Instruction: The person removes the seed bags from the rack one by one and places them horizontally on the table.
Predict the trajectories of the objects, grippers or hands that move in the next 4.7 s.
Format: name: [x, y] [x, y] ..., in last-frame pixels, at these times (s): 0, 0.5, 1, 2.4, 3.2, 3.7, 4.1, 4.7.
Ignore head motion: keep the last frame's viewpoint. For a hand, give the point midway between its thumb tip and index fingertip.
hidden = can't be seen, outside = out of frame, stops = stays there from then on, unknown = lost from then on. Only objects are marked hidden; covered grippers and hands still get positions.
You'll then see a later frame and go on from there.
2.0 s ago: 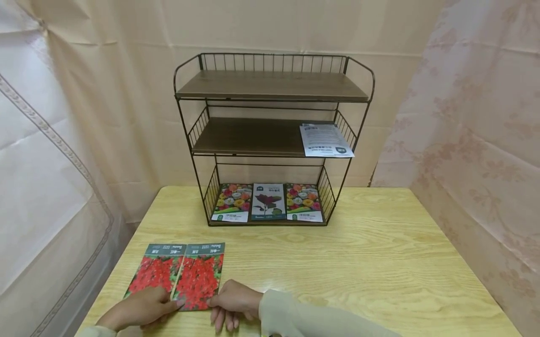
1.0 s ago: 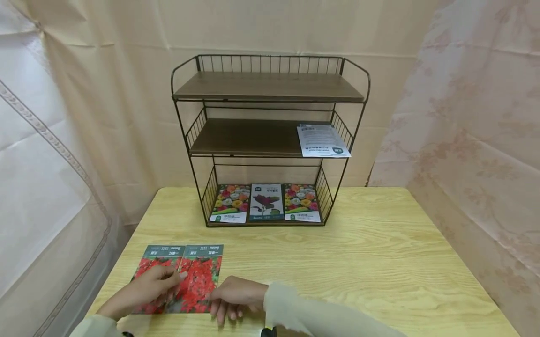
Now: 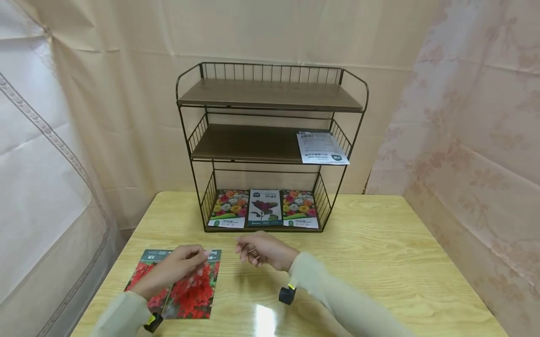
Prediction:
left hand: [209, 259] [224, 245] [243, 228] [305, 178] [309, 170] stops
right hand: [238, 245] [263, 224] [285, 207] [333, 176] [342, 165] [339, 165] [338, 167] [335, 170]

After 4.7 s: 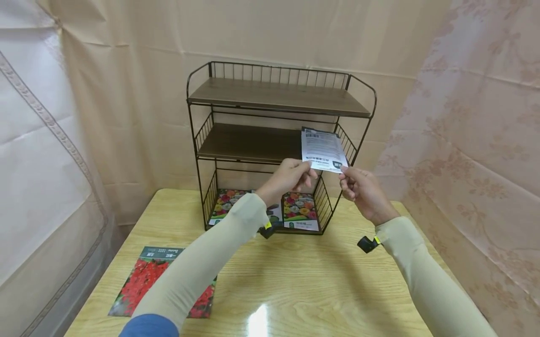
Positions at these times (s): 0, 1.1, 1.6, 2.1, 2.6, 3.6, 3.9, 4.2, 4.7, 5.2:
white seed packet with printed text: [323, 150] [318, 160] [313, 167] [308, 173] [300, 178] [284, 200] [280, 206] [275, 211] [270, 220] [264, 226]
left hand: [314, 171] [307, 187] [301, 196] [295, 207] [284, 217] [267, 242] [264, 246] [260, 250] [254, 259] [248, 266]
right hand: [341, 174] [337, 187] [332, 196] [327, 206] [317, 215] [302, 240] [299, 244] [293, 247] [287, 256] [281, 262]

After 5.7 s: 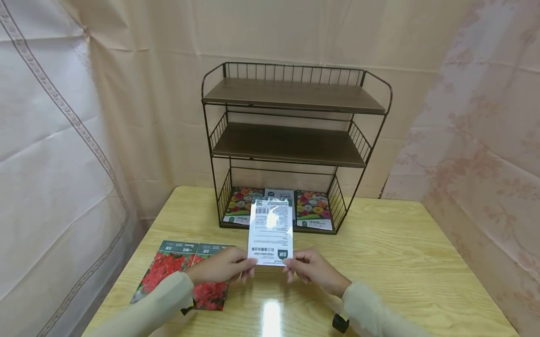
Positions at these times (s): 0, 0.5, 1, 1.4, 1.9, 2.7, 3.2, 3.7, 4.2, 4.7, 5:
white seed packet with printed text: [271, 232] [267, 237] [263, 241] [261, 245] [257, 251] [252, 260] [248, 266] [248, 270] [248, 275] [247, 278] [247, 280]
left hand: [255, 269] [250, 275] [247, 279] [244, 282] [241, 288] [233, 295] [231, 301] [229, 305] [227, 311] [226, 315] [224, 319]
right hand: [286, 266] [282, 272] [279, 277] [276, 280] [273, 285] [267, 296] [263, 301] [262, 305] [263, 311] [264, 318] [265, 320]

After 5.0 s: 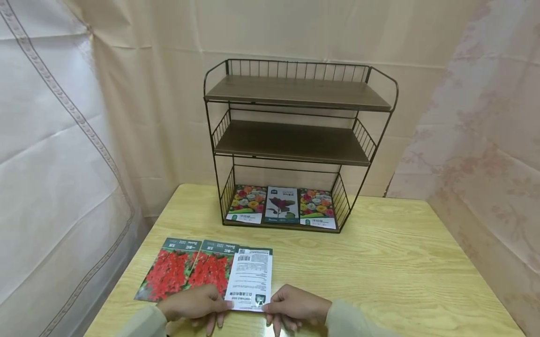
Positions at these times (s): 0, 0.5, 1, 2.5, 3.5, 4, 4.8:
left hand: [227, 316] [226, 317] [230, 292] [235, 222] stops
right hand: [267, 318] [269, 320] [269, 304] [265, 228] [256, 226] [256, 228] [260, 229]

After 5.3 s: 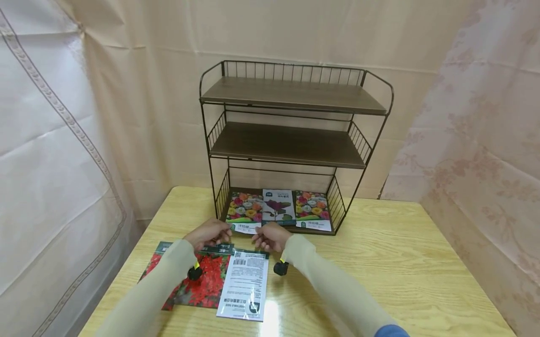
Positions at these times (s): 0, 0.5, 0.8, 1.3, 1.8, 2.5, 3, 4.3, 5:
seed packet with multicolored flowers: [245, 213] [244, 213] [244, 213] [247, 215] [247, 217] [251, 221] [254, 226] [267, 243] [273, 253]
left hand: [232, 231] [231, 233] [233, 235] [235, 239] [237, 241] [240, 249] [245, 256] [257, 278] [261, 290]
right hand: [255, 235] [256, 234] [258, 234] [261, 237] [263, 239] [266, 244] [270, 251] [286, 272] [293, 284]

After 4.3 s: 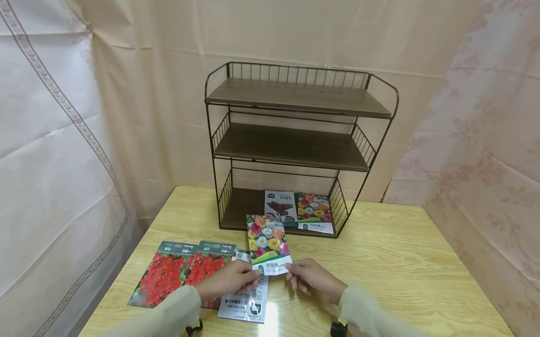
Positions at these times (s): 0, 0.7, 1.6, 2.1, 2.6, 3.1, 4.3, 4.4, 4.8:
seed packet with multicolored flowers: [269, 244] [275, 254] [283, 265] [287, 270] [290, 276] [291, 279] [294, 287] stops
left hand: [259, 279] [263, 291] [267, 301] [269, 306] [271, 312] [271, 314] [272, 325] stops
right hand: [288, 273] [295, 285] [302, 297] [306, 305] [307, 311] [308, 315] [314, 328] stops

